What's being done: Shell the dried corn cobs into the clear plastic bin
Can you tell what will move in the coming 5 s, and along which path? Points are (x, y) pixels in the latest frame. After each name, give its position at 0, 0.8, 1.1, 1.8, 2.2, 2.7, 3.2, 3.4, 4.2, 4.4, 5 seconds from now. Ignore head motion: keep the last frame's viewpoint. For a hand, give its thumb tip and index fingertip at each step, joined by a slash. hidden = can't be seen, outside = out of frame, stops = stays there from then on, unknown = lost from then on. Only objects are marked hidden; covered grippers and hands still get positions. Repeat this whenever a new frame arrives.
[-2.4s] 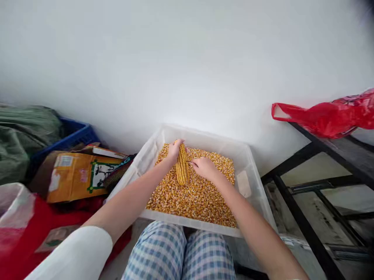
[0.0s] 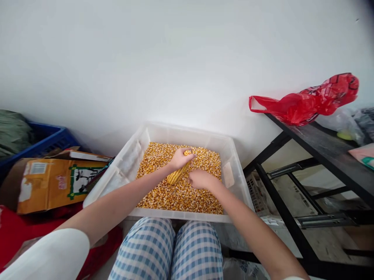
dried yellow corn cob: (179, 169) (174, 166) (174, 166) (172, 166) (172, 165) (172, 165) (172, 168) (173, 168) (177, 169) (179, 172) (175, 168)
green-handled screwdriver: (189, 177) (185, 165) (185, 168) (182, 177) (182, 165) (182, 164) (184, 168) (184, 168) (186, 171) (189, 173) (181, 172)
left hand: (195, 156)/(193, 158) (187, 147)/(185, 151) (187, 147)/(186, 152) (183, 145)/(182, 149) (183, 145)/(182, 149) (182, 144)/(181, 148) (186, 147)/(185, 150) (187, 147)/(186, 151) (192, 153)/(191, 158) (195, 158)/(193, 161) (190, 150)/(188, 154)
right hand: (192, 185)/(192, 186) (186, 167)/(189, 172) (184, 168)/(187, 173) (185, 179)/(187, 181) (184, 167)/(187, 170) (185, 168)/(186, 169) (186, 170)/(187, 173) (187, 171)/(187, 173) (189, 173)/(192, 176) (191, 173)/(192, 177) (183, 174)/(186, 178)

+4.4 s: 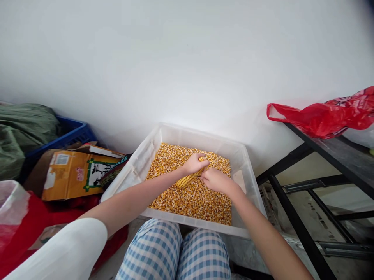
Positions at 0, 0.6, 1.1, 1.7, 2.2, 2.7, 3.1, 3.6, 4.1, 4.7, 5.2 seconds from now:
dried yellow corn cob: (191, 175) (187, 171) (187, 169) (186, 169) (186, 169) (185, 169) (185, 170) (185, 169) (186, 171) (188, 173) (190, 176)
green-handled screwdriver: (200, 177) (193, 176) (195, 171) (198, 169) (198, 168) (197, 168) (198, 168) (198, 168) (196, 171) (198, 173) (202, 176)
left hand: (208, 162)/(206, 165) (204, 154)/(201, 158) (202, 152)/(200, 157) (201, 151)/(199, 156) (200, 150)/(198, 155) (200, 150)/(198, 155) (201, 149)/(198, 155) (200, 149)/(198, 154) (201, 153)/(200, 156) (205, 158)/(203, 162) (208, 163)/(205, 166)
right hand: (203, 177)/(203, 181) (195, 177)/(197, 182) (197, 176)/(199, 180) (200, 170)/(202, 175) (199, 169)/(200, 173) (199, 169)/(200, 172) (199, 169)/(201, 172) (198, 169)/(201, 172) (201, 176)/(199, 175) (200, 174)/(203, 179) (203, 176)/(203, 178)

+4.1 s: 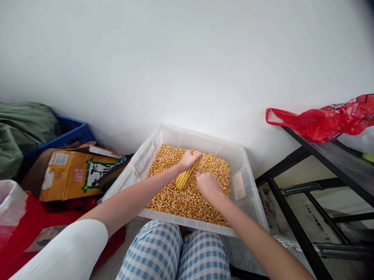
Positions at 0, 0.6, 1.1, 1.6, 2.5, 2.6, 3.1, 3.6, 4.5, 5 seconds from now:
green-handled screwdriver: (196, 173) (199, 174) (202, 178) (200, 182) (197, 181) (198, 176) (196, 173) (193, 171) (200, 166) (199, 165)
left hand: (202, 154)/(201, 158) (206, 160)/(204, 164) (209, 164)/(205, 168) (206, 157)/(204, 161) (205, 156)/(203, 160) (204, 155)/(202, 159) (198, 149)/(196, 154) (196, 148)/(195, 153) stops
right hand: (202, 178)/(200, 177) (201, 176)/(204, 181) (204, 178)/(204, 179) (201, 186)/(202, 188) (199, 181)/(199, 183) (199, 179)/(200, 182) (196, 176)/(197, 178) (195, 175)/(195, 175) (202, 168)/(202, 171) (201, 167)/(202, 170)

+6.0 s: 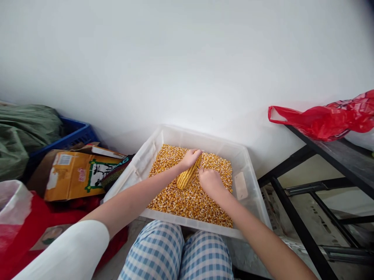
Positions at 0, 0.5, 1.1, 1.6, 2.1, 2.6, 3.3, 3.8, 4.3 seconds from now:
green-handled screwdriver: (200, 170) (204, 173) (200, 177) (205, 170) (206, 174) (205, 186) (208, 179) (209, 179) (219, 192)
left hand: (202, 151)/(201, 158) (207, 157)/(204, 163) (206, 155)/(205, 162) (205, 153)/(202, 160) (210, 158)/(205, 165) (212, 161)/(207, 167) (205, 154)/(204, 162) (191, 129)/(190, 120) (193, 177)/(181, 173)
right hand: (203, 173)/(202, 174) (204, 174)/(208, 180) (201, 179)/(203, 183) (204, 171)/(205, 176) (206, 174)/(211, 180) (202, 190)/(206, 195) (203, 180)/(207, 185) (205, 181)/(209, 186) (214, 191)/(218, 201)

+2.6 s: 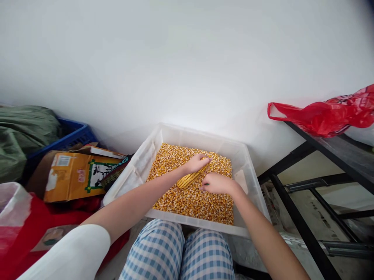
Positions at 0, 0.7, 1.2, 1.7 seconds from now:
dried yellow corn cob: (192, 173) (188, 171) (186, 166) (184, 165)
green-handled screwdriver: (205, 184) (207, 177) (208, 177) (219, 190)
left hand: (211, 159)/(206, 166) (204, 152)/(203, 160) (189, 127)/(188, 118) (192, 176)/(180, 172)
right hand: (202, 189)/(205, 193) (202, 178)/(206, 183) (204, 179)/(208, 184) (213, 189)/(218, 199)

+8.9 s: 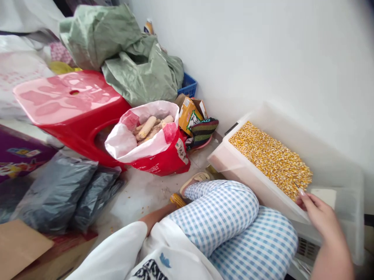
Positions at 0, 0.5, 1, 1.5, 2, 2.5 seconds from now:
dried yellow corn cob: hidden hidden (180, 195) (204, 148) (299, 150) (311, 154)
green-handled screwdriver: (300, 196) (301, 197) (303, 197) (320, 197) (330, 194) (352, 191)
right hand: (300, 195)/(298, 199) (299, 194)/(298, 200) (301, 193)/(300, 200) (327, 192)/(311, 195) (358, 183)/(321, 170) (347, 177)/(336, 174)

